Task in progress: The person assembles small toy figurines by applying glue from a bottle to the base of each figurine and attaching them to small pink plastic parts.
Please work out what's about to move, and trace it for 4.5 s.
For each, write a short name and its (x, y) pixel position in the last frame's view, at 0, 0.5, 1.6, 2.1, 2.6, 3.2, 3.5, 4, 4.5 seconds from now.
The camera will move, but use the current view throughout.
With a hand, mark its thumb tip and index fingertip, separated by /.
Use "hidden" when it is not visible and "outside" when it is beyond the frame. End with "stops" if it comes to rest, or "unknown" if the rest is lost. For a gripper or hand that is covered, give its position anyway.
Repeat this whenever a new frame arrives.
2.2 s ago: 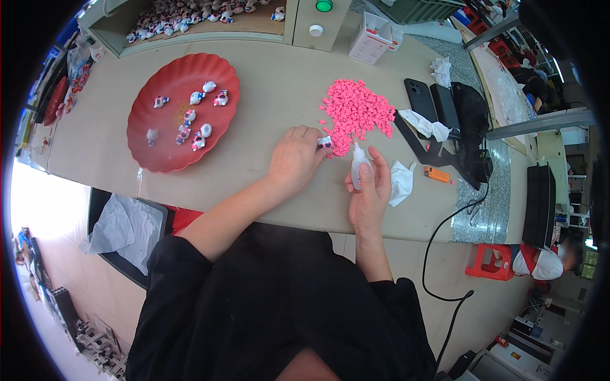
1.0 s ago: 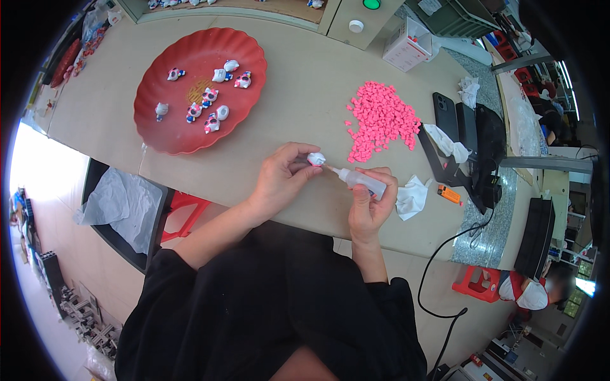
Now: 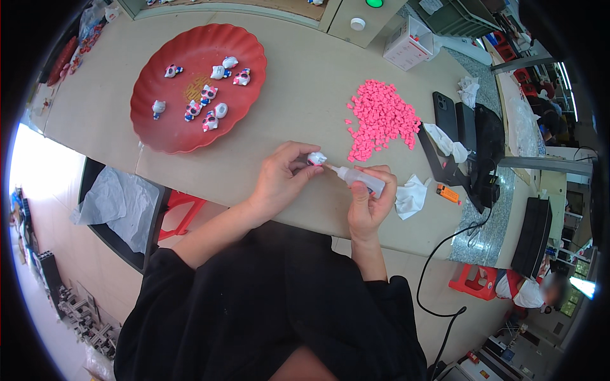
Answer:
clear glue bottle: (362, 180) (358, 183) (358, 184) (361, 182) (361, 182) (366, 181) (363, 180) (365, 180) (408, 176)
right hand: (355, 185)/(369, 173) (346, 185)/(366, 174) (343, 185)/(366, 176) (353, 185)/(367, 176) (355, 183)/(367, 176) (360, 182)/(372, 173) (355, 182)/(369, 173) (363, 180)/(374, 173) (409, 175)/(416, 165)

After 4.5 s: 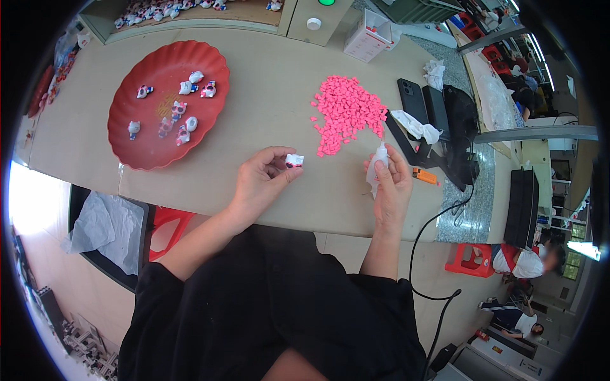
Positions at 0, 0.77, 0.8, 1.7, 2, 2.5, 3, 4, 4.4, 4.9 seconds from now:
clear glue bottle: (379, 164) (379, 160) (375, 165) (335, 187) (332, 185) (327, 190) (323, 194) (322, 194) (322, 193) (330, 177)
white cat figurine: (294, 161) (304, 167) (304, 167) (303, 179) (301, 173) stops
small pink plastic bow: hidden (356, 148) (352, 154) (308, 182) (306, 176) (303, 178) (302, 177) (302, 179) (302, 177) (305, 170)
left hand: (298, 171)/(294, 155) (305, 177)/(309, 159) (304, 177)/(308, 160) (300, 185)/(309, 174) (301, 181)/(308, 170) (299, 180)/(304, 171) (299, 179)/(305, 169) (299, 178)/(302, 173) (300, 176)/(304, 172) (302, 177)/(305, 165)
right hand: (380, 163)/(386, 152) (357, 153)/(359, 148) (354, 158)/(355, 153) (312, 186)/(317, 180) (308, 180)/(310, 172) (308, 183)/(308, 176) (308, 183)/(308, 177) (308, 186)/(308, 176) (308, 184)/(310, 175) (314, 170)/(309, 171)

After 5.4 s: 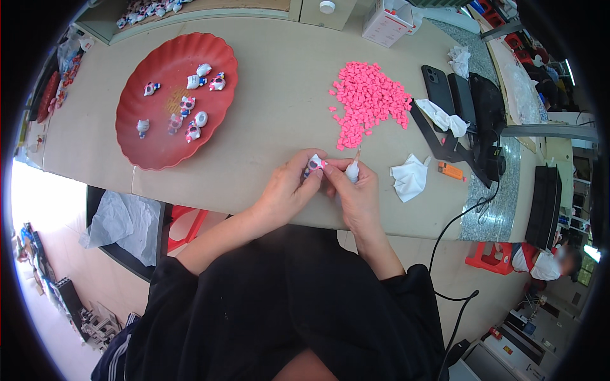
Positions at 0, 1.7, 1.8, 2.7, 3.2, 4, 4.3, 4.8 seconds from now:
clear glue bottle: (351, 173) (359, 182) (372, 181) (391, 181) (391, 185) (392, 183) (390, 183) (386, 175)
white cat figurine: (315, 165) (236, 121) hidden hidden hidden hidden hidden hidden
handful of white cat figurines: hidden hidden hidden hidden hidden outside outside (272, 33)
left hand: (320, 174)/(321, 158) (247, 131)/(245, 111) (203, 118)/(199, 103) outside outside outside outside (280, 19)/(271, 14)
right hand: (329, 170)/(325, 167) (340, 172)/(345, 157) (352, 169)/(356, 154) (374, 173)/(374, 167) (371, 177)/(371, 173) (373, 178)/(373, 173) (372, 178)/(371, 172) (368, 166)/(368, 162)

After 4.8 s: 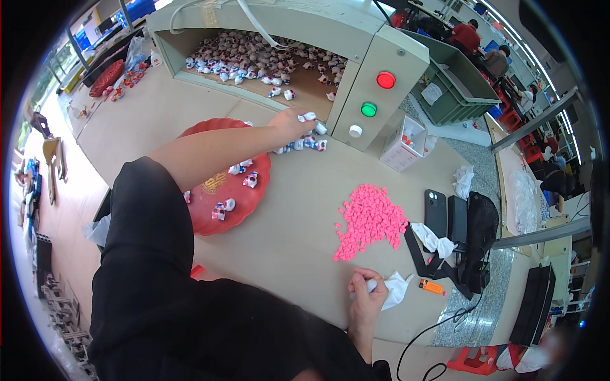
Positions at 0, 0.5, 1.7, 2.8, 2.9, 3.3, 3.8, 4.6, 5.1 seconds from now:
clear glue bottle: (370, 286) (368, 286) (356, 274) (348, 285) (346, 287) (345, 287) (343, 287) (343, 285) (336, 289)
handful of white cat figurines: (307, 138) (317, 220) (308, 209) stops
white cat figurine: hidden hidden (294, 251) (307, 261) stops
left hand: (317, 128)/(311, 118) (333, 199)/(326, 183) (295, 260)/(293, 245) (306, 269)/(313, 252) stops
right hand: (356, 276)/(357, 273) (357, 275)/(357, 272) (354, 275)/(361, 258) (348, 289)/(356, 276) (345, 291)/(355, 278) unknown

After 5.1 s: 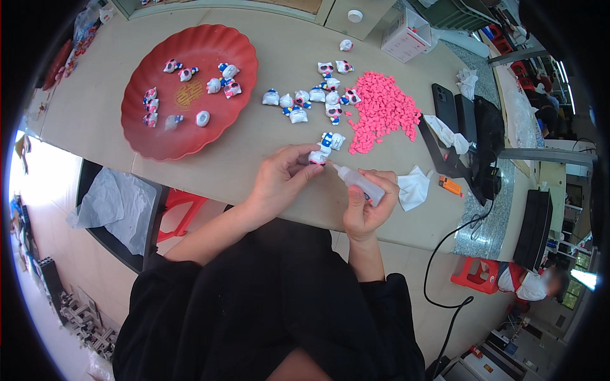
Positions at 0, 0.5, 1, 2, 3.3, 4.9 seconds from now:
clear glue bottle: (362, 185) (362, 184) (365, 185) (401, 174) (383, 159) (367, 186)
white cat figurine: (317, 158) (316, 157) (315, 157) (318, 158) (327, 170) (329, 176)
small pink plastic bow: hidden hidden hidden hidden (365, 152) (334, 181)
left hand: (317, 168)/(320, 148) (318, 168)/(320, 149) (316, 167)/(318, 149) (318, 169)/(320, 151) (328, 182)/(330, 164) (325, 187)/(334, 171)
right hand: (349, 186)/(373, 176) (351, 186)/(371, 176) (355, 185)/(374, 175) (404, 181)/(410, 171) (370, 160)/(375, 154) (340, 183)/(344, 175)

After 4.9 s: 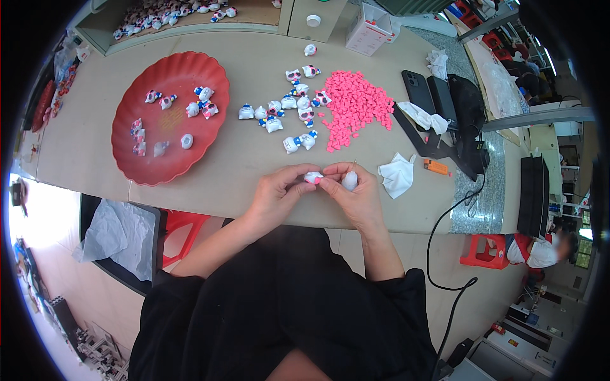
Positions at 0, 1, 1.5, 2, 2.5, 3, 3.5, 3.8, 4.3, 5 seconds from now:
clear glue bottle: (350, 180) (331, 190) (333, 189) (342, 178) (334, 191) (329, 195) (339, 190) (334, 191) (328, 195) (332, 190)
left hand: (310, 188)/(317, 171) (308, 177)/(314, 165) (309, 178)/(315, 166) (310, 171)/(317, 165) (311, 177)/(314, 167) (309, 177)/(315, 166) (309, 181)/(315, 168) (305, 178)/(313, 170) (304, 179)/(312, 170) (306, 174)/(313, 168)
right hand: (324, 182)/(327, 174) (318, 182)/(319, 175) (318, 181)/(319, 174) (319, 173)/(317, 167) (317, 178)/(316, 172) stops

